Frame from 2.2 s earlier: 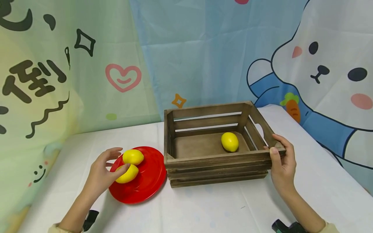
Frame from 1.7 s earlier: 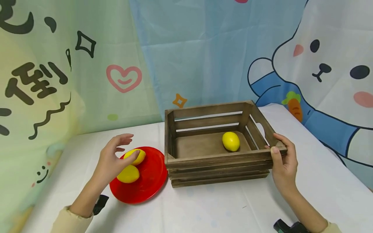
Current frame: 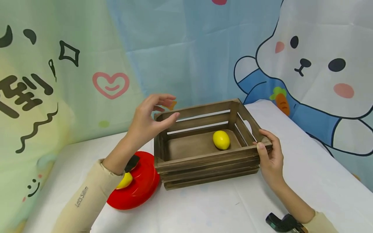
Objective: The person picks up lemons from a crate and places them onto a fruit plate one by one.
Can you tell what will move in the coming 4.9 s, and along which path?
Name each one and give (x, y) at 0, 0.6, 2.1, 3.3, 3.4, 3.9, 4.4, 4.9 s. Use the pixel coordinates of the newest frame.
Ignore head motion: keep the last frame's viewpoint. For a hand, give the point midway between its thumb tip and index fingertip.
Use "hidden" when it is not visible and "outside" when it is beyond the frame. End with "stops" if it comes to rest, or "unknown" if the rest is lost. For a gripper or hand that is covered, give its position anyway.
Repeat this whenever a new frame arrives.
left hand: (185, 108) (208, 104) (241, 128) (230, 141) (228, 141) (230, 143) (230, 135) (229, 137)

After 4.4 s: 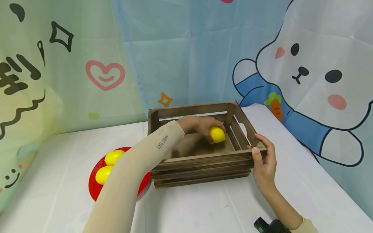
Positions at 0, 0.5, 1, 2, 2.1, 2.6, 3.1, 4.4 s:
yellow lemon: (217, 135) (216, 135) (217, 133) (228, 127) (230, 125) (235, 117) (237, 129) (206, 163)
left hand: (225, 137) (224, 138) (225, 135) (238, 129) (240, 128) (245, 122) (248, 132) (223, 163)

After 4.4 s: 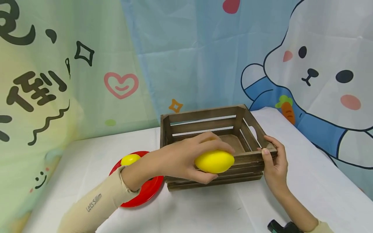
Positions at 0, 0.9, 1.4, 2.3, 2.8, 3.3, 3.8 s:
yellow lemon: (214, 161) (185, 174) (164, 189) (147, 187) (142, 181) stops
left hand: (231, 163) (201, 174) (181, 189) (164, 184) (159, 179) stops

